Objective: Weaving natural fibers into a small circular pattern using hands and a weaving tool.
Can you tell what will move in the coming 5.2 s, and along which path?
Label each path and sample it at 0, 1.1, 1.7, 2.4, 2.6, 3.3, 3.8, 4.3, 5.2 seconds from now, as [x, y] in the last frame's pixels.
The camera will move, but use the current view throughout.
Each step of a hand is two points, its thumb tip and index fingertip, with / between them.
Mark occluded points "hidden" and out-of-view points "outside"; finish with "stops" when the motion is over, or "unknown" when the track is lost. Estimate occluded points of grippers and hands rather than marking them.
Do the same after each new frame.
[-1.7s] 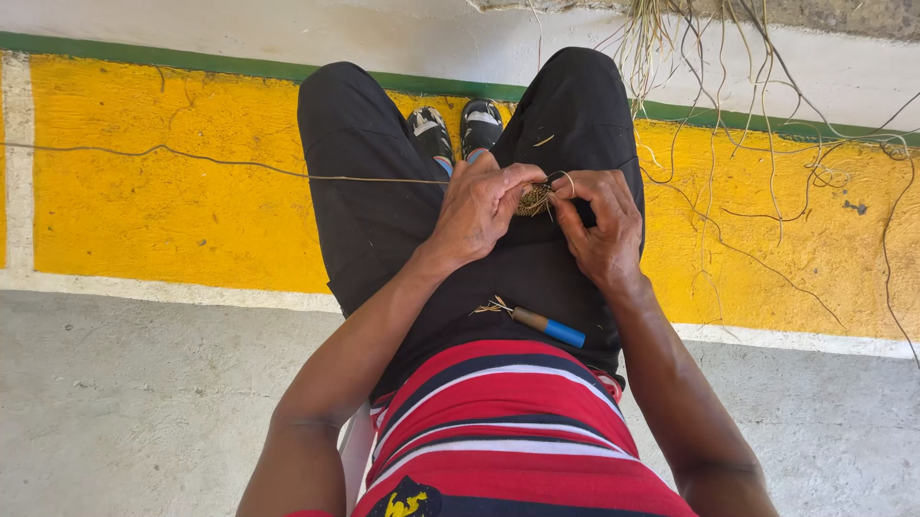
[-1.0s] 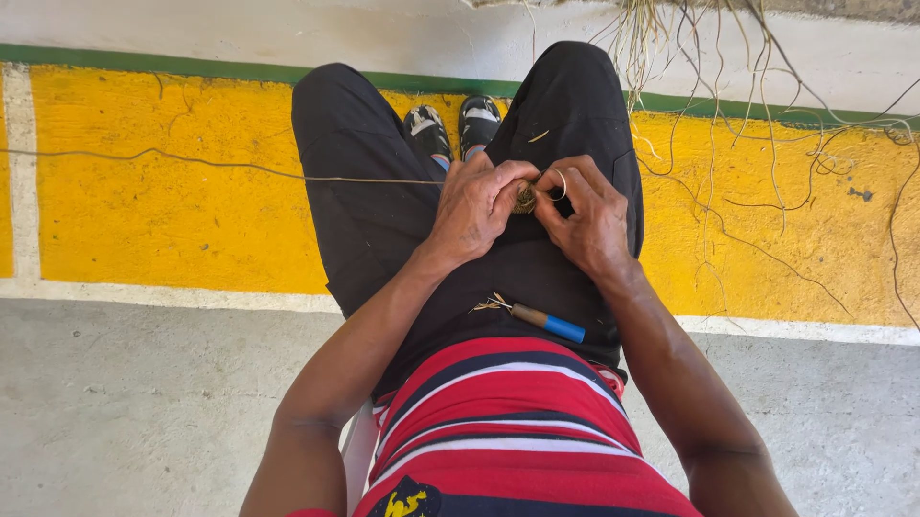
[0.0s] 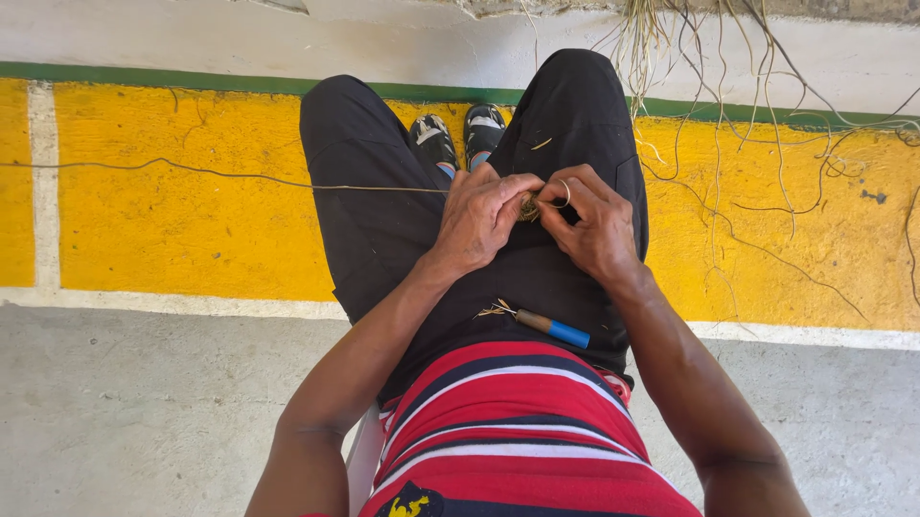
left hand: [523, 197]/[538, 180] [527, 208]/[526, 202] [528, 205]/[526, 200] [519, 199]/[533, 184] [519, 199]/[533, 185] [520, 199]/[534, 189] [525, 208]/[542, 202] [522, 206]/[538, 201] [520, 199]/[534, 191]
right hand: [542, 204]/[550, 198] [531, 177]/[532, 173] [500, 117]/[526, 127] [550, 215]/[554, 202] [549, 210]/[552, 195] [545, 216]/[540, 198] [557, 128]/[553, 124] [516, 145]/[550, 161] [550, 223]/[554, 208]

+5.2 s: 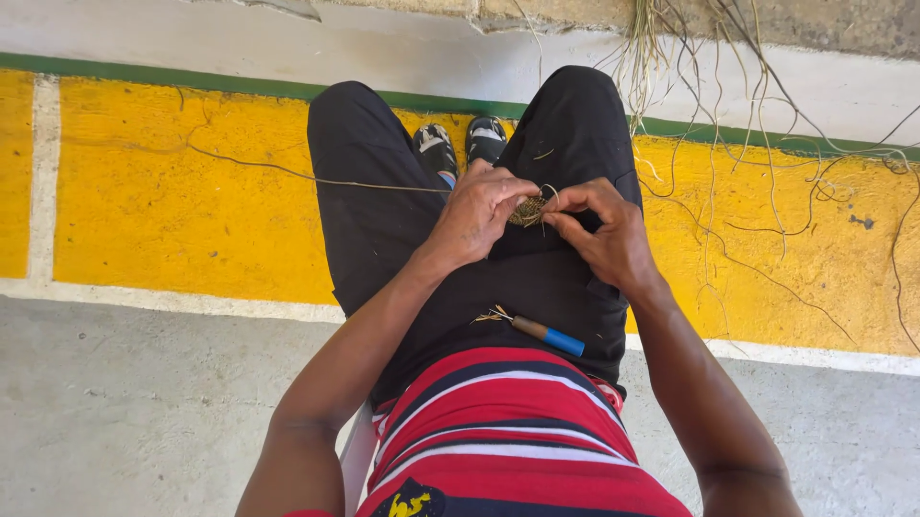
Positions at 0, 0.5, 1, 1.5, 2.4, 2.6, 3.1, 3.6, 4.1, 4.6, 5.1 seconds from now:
right hand: [550, 221]/[554, 206] [546, 212]/[553, 202] [545, 216]/[553, 203] [544, 206]/[548, 198] [559, 120]/[560, 114] [541, 181]/[533, 152] [526, 145]/[550, 158] [558, 243]/[554, 236] [553, 223]/[560, 210] [549, 211]/[556, 204] [545, 210]/[550, 204]

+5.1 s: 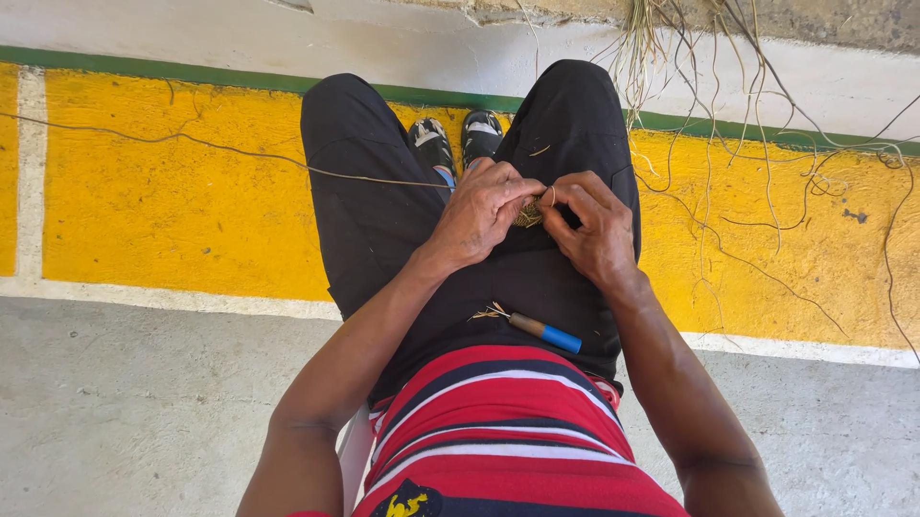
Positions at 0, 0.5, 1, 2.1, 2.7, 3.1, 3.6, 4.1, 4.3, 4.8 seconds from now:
small round woven fiber disc with trailing strands: [528, 211] [528, 211] [527, 212] [537, 208] [540, 215] [538, 216] [533, 215] [486, 218] [497, 213] [531, 195]
blue-handled awl: [542, 330] [542, 330] [542, 330] [545, 336] [562, 249] [558, 250] [560, 244] [569, 244] [575, 242] [595, 202]
left hand: [526, 199]/[541, 185] [530, 197]/[527, 194] [529, 197]/[526, 193] [536, 209]/[524, 195] [539, 214]/[530, 204] [540, 222]/[528, 209] [538, 220]/[530, 203] [476, 215]/[490, 186] [464, 213]/[474, 200] [486, 203]/[482, 175]
right hand: [544, 206]/[549, 200] [546, 210]/[552, 202] [542, 210]/[550, 202] [542, 346]/[542, 323] [561, 250]/[553, 224] [559, 248]/[547, 227] [549, 245]/[556, 208] [553, 246]/[562, 213] [551, 243]/[563, 210] [565, 192]/[561, 194]

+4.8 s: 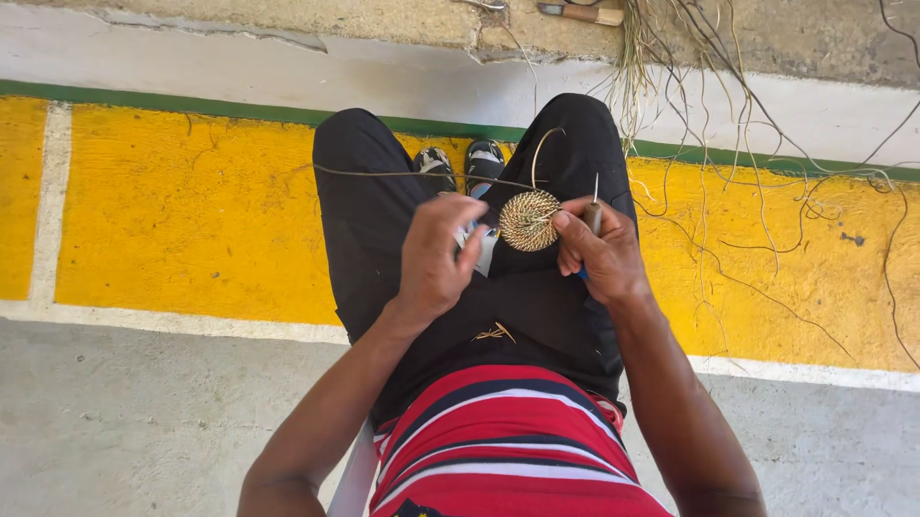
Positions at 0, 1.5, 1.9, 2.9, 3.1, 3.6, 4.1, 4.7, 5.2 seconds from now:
small round woven fiber disc with trailing strands: [529, 221] [524, 235] [524, 232] [529, 238] [528, 237] [532, 239] [538, 238] stops
blue-handled awl: [591, 227] [556, 263] [558, 263] [560, 262] [565, 265] [567, 268] stops
left hand: [485, 230]/[480, 203] [528, 238]/[533, 228] [529, 237]/[530, 226] [534, 242]/[538, 229] [540, 241]/[540, 228] [542, 243]/[544, 228] [547, 249]/[549, 229] [536, 255]/[551, 235] [537, 253]/[551, 230]
right hand: [562, 218]/[559, 220] [552, 262]/[544, 241] [550, 268]/[550, 238] [560, 263]/[550, 240] [558, 269]/[555, 237] [560, 270]/[555, 238] [568, 264]/[551, 245] [565, 275]/[560, 249] [557, 273]/[554, 244]

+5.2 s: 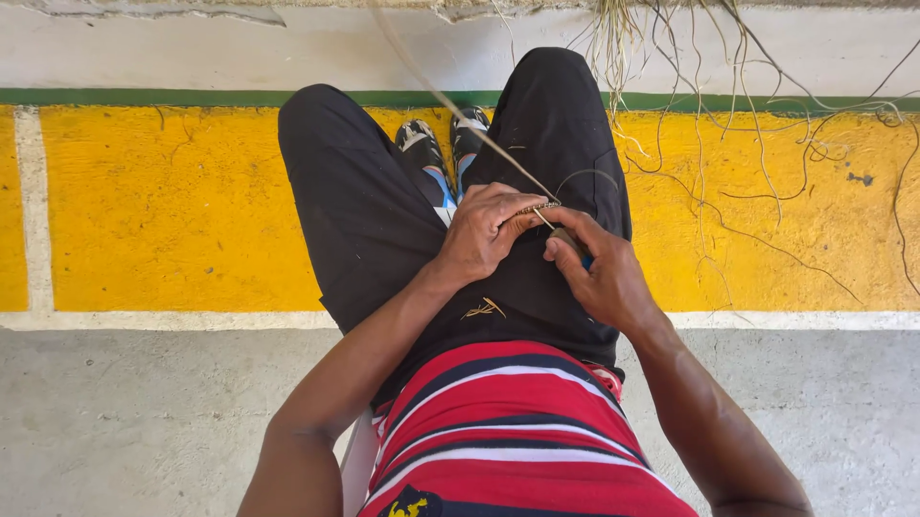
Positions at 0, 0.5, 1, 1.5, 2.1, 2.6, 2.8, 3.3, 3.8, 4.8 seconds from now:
small round woven fiber disc with trailing strands: [535, 210] [527, 204] [527, 206] [522, 200] [518, 204] [522, 199] [527, 207] [518, 221] [517, 217] [529, 211]
blue-handled awl: [566, 241] [566, 236] [563, 237] [558, 231] [550, 224] [544, 326] stops
left hand: [529, 224]/[542, 199] [536, 214]/[539, 193] [530, 216]/[540, 196] [531, 207]/[539, 191] [529, 214]/[537, 191] [523, 194]/[526, 188] [527, 204]/[533, 195] [508, 223]/[506, 209] [518, 223]/[510, 204] [518, 211]/[539, 198]
right hand: [550, 244]/[545, 214] [552, 238]/[544, 209] [548, 241]/[542, 210] [548, 235]/[536, 200] [539, 229]/[531, 206] [548, 317]/[544, 292] [565, 218]/[572, 198] [534, 234]/[543, 223] [533, 229]/[542, 219] [563, 230]/[542, 221]

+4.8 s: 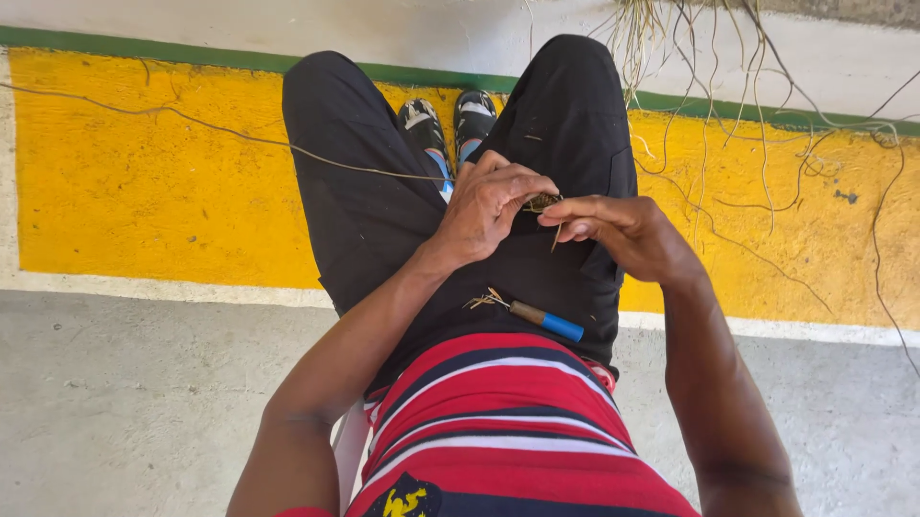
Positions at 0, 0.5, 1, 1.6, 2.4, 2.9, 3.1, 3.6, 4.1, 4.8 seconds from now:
left hand: [529, 200]/[553, 189] [534, 199]/[558, 186] [536, 199]/[561, 186] [538, 199]/[563, 184] [539, 200]/[562, 184] [541, 195]/[560, 170] [541, 197]/[538, 191] [536, 201]/[533, 195] [539, 195]/[541, 192] [534, 195]/[554, 182]
right hand: [576, 223]/[555, 212] [565, 221]/[578, 210] [567, 217]/[581, 209] [565, 223]/[578, 213] [564, 212]/[578, 210] [553, 211]/[567, 211] [546, 207]/[560, 207] [556, 200]/[548, 189] [590, 131]/[587, 132] [575, 200]/[561, 199]

